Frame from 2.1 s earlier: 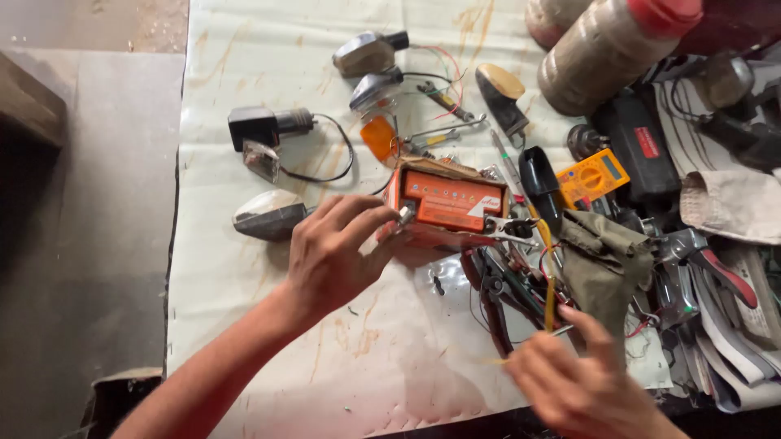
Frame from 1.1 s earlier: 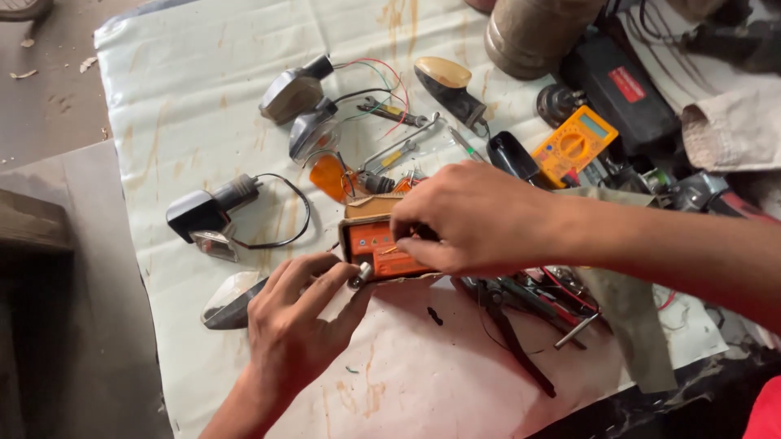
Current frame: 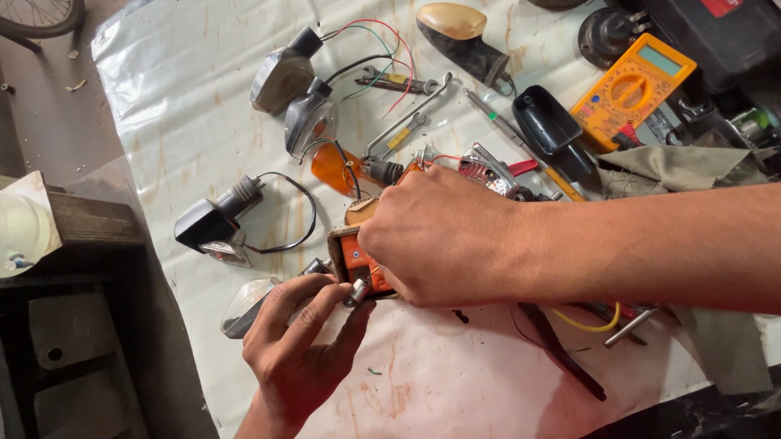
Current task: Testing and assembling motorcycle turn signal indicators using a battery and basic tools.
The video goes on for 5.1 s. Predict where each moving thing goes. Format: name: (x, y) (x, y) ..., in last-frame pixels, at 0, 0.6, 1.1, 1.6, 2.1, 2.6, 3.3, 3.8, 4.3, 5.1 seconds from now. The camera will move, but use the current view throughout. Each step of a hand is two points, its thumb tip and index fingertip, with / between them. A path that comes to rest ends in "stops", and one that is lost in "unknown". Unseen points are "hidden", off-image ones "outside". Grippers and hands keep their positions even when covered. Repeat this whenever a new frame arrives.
small bulb with metal base: (358, 291) (358, 293) (345, 289) (360, 284) (373, 279) (374, 282) (359, 296) (276, 301) (271, 305) hidden
yellow wire with metal clamp: (598, 327) (598, 332) (586, 321) (598, 330) (621, 333) (622, 336) (600, 330) (565, 326) (534, 339) (657, 102)
left hand: (366, 300)/(344, 284) (366, 302)/(343, 286) (362, 306)/(330, 284) (366, 301)/(341, 276) (376, 300)/(354, 272) (374, 303)/(354, 276) (358, 301)/(343, 283) (290, 300)/(276, 288) (297, 295)/(281, 293) (354, 300)/(352, 296)
right hand: (403, 263)/(417, 252) (398, 269)/(409, 257) (392, 259)/(403, 247) (406, 263)/(406, 247) (411, 270)/(411, 255) (414, 271)/(414, 254) (408, 250)/(411, 243) outside (454, 290)/(454, 234) (722, 69)/(769, 48)

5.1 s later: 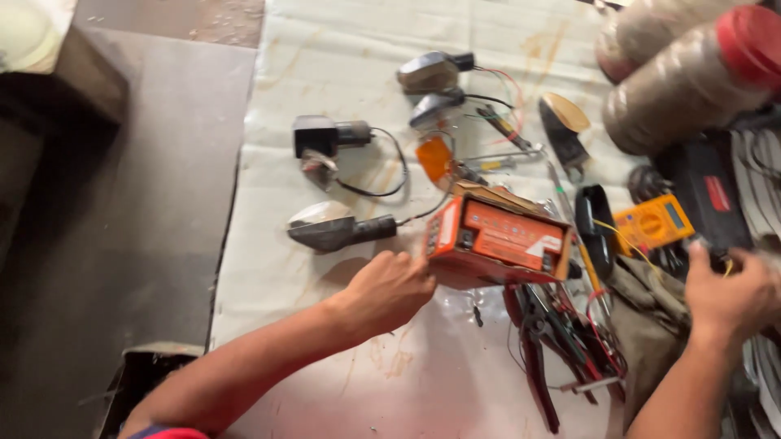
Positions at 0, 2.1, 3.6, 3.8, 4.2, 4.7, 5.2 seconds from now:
yellow wire with metal clamp: (647, 259) (658, 271) stops
black teardrop turn signal with clear lens and cable: (330, 228) (397, 232) (330, 268) (337, 267) (325, 234) (370, 271) (372, 275)
left hand: (412, 293)/(410, 289) (406, 263)/(390, 177) (444, 357)/(459, 328) (455, 349)/(472, 317) (459, 237)/(456, 236) (448, 227)/(453, 228) (453, 232)/(457, 225)

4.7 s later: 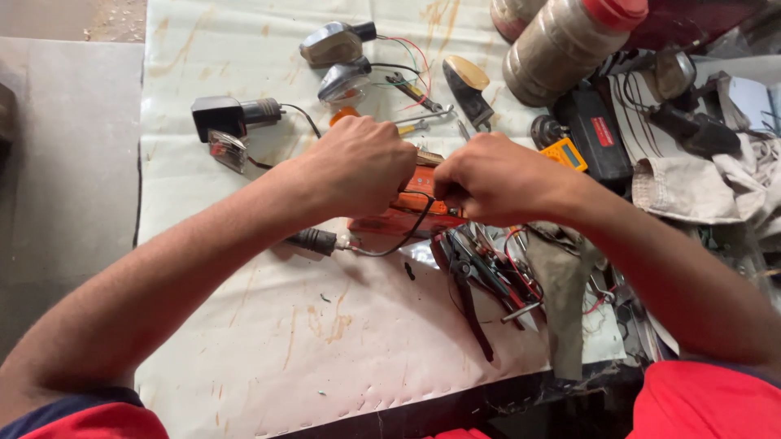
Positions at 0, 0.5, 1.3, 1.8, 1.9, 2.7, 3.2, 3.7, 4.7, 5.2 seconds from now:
black teardrop turn signal with clear lens and cable: (303, 238) (305, 242) (299, 245) (271, 209) (274, 206) (288, 211) (309, 207) (312, 205) (321, 208) (257, 164)
left hand: (371, 185)/(376, 186) (377, 190)/(380, 184) (396, 193)/(402, 180) (287, 193)/(267, 166) (285, 206)/(255, 165) (303, 248)/(294, 169) (332, 256)/(298, 168) (331, 236)/(296, 175) (321, 255)/(310, 172) (240, 207)/(216, 156)
right hand: (461, 198)/(447, 196) (458, 210)/(449, 208) (460, 210)/(450, 204) (459, 240)/(452, 225) (459, 267)/(453, 253) (383, 373)/(383, 366) (435, 370)/(396, 342) (398, 304)/(387, 300) (404, 297)/(410, 287) (441, 283)/(425, 242)

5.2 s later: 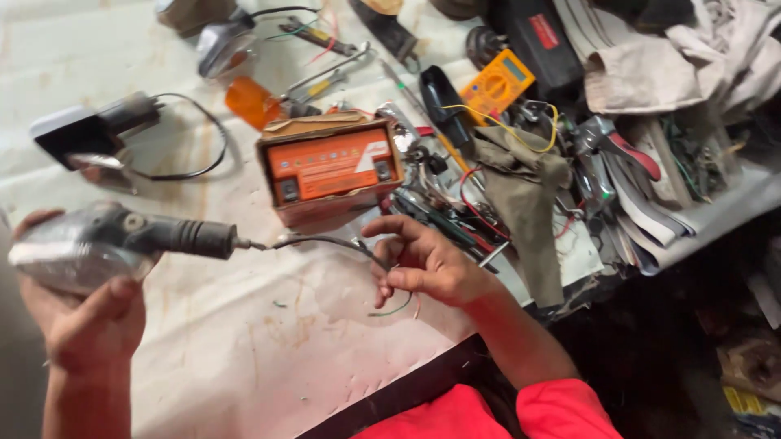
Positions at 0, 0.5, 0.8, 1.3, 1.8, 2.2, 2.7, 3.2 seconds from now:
black teardrop turn signal with clear lens and cable: (104, 244) (205, 339) (230, 309) stops
left hand: (122, 289)/(68, 227) (234, 360)/(150, 333) (231, 355)/(164, 329) (376, 320)/(389, 299) (396, 307)/(404, 290) (425, 279)/(431, 262) (431, 289)/(436, 270) (430, 289)/(435, 270)
right hand: (393, 283)/(365, 237) (427, 278)/(409, 260) (417, 251)/(393, 238) (492, 309)/(491, 282) (618, 249)/(617, 247) (565, 124)/(566, 112) (510, 137)/(503, 122) (517, 163)/(497, 149)

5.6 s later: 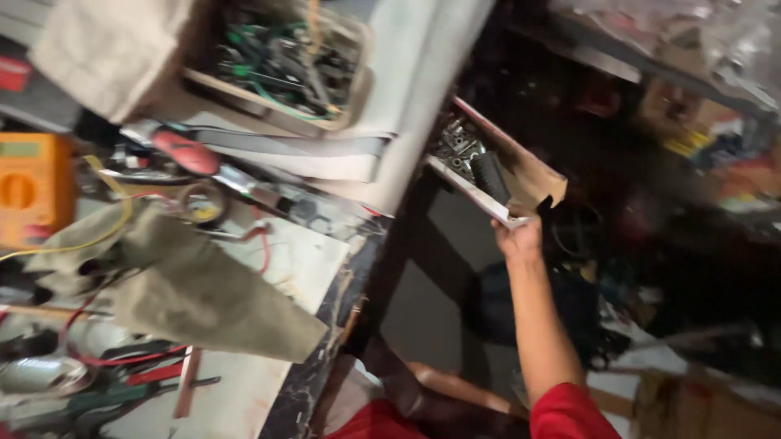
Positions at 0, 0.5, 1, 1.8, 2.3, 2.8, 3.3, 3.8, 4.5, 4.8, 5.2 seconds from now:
cardboard box of nuts and bolts: (491, 168) (548, 226) (371, 235) outside stops
right hand: (519, 204)/(518, 201) (582, 298)/(570, 280) (473, 344)/(464, 323) outside outside outside/(211, 423) (208, 434)/(207, 419) (213, 435)/(214, 409) outside outside outside

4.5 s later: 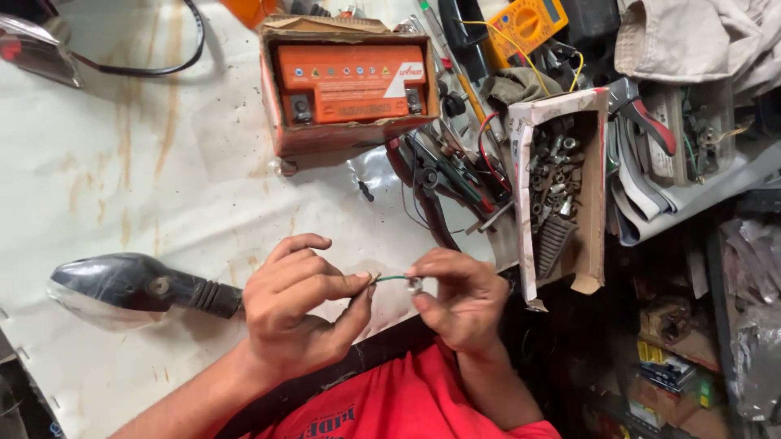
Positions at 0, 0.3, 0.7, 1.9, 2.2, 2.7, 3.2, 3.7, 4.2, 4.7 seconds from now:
black teardrop turn signal with clear lens and cable: (131, 289) (133, 290) (137, 287) (137, 281) (161, 291) (358, 259) (344, 278) (319, 278) (326, 282) (324, 272)
small silver nut: (415, 284) (417, 279) (421, 282) (313, 320) (262, 337) (322, 278) (361, 255) (349, 247) (351, 232) (347, 228)
left hand: (366, 283)/(360, 284) (368, 285)/(360, 286) (364, 282)/(357, 284) (347, 331)/(325, 323) (290, 315)/(244, 305) (338, 317)/(306, 273) (344, 316)/(332, 270) (313, 302)/(286, 271) (296, 287)/(277, 265) (286, 278)/(271, 257)
right hand: (416, 295)/(425, 270) (420, 290)/(426, 268) (423, 295)/(429, 273) (374, 323)/(352, 323) (405, 410)/(394, 427) (530, 243)/(529, 278) (707, 164)/(732, 27) (374, 253)/(348, 234) (357, 249)/(345, 225) (375, 238)/(342, 217)

